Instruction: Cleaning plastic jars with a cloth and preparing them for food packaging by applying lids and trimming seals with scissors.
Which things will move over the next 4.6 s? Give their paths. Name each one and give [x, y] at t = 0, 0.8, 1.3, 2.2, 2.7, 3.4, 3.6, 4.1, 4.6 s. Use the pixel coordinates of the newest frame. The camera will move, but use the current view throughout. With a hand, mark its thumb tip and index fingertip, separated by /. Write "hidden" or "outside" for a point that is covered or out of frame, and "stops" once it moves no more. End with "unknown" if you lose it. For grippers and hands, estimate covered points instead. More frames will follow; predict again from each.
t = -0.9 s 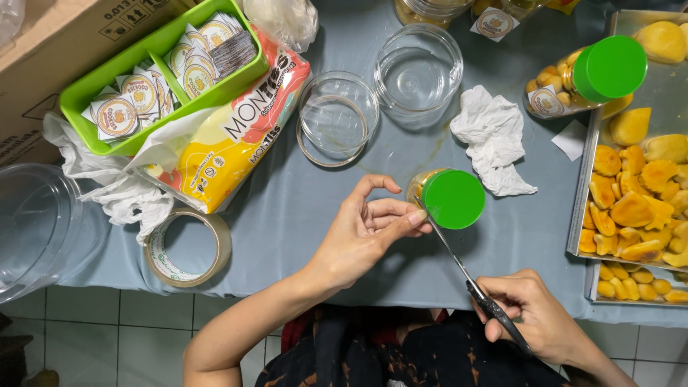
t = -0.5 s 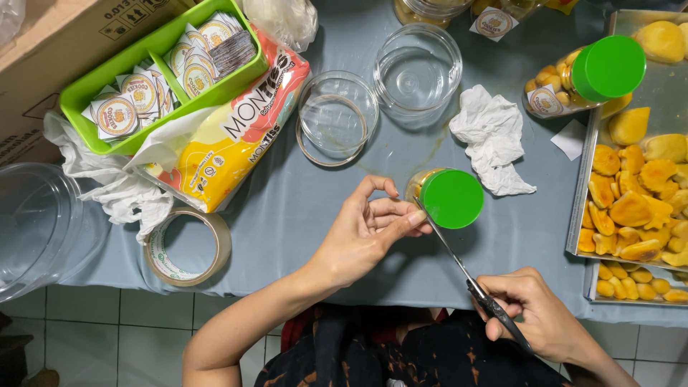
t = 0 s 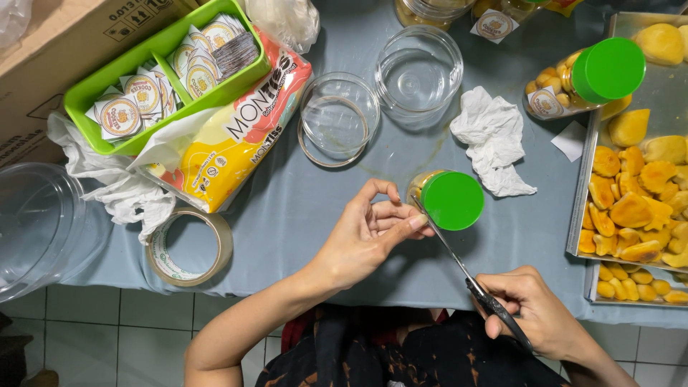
black-handled scissors: [476, 290] [508, 182] stops
green-lidded plastic cookie jar: [443, 198] [443, 198] [447, 199] [441, 214] [444, 215] [445, 222] [445, 222] outside [677, 40]
left hand: [419, 220]/[397, 207] [389, 222]/[369, 200] [399, 222]/[382, 207] [414, 234]/[392, 213] [421, 237]/[399, 220] [439, 256]/[415, 206] [432, 245]/[420, 210] [439, 209]/[432, 199] [429, 205]/[425, 198]
right hand: [485, 328]/[504, 318] [507, 222]/[545, 191] [444, 216]/[483, 157] [454, 223]/[458, 179] [428, 238]/[458, 187] [431, 249]/[465, 200] [430, 248]/[464, 199] [643, 96]/outside [562, 86]/outside

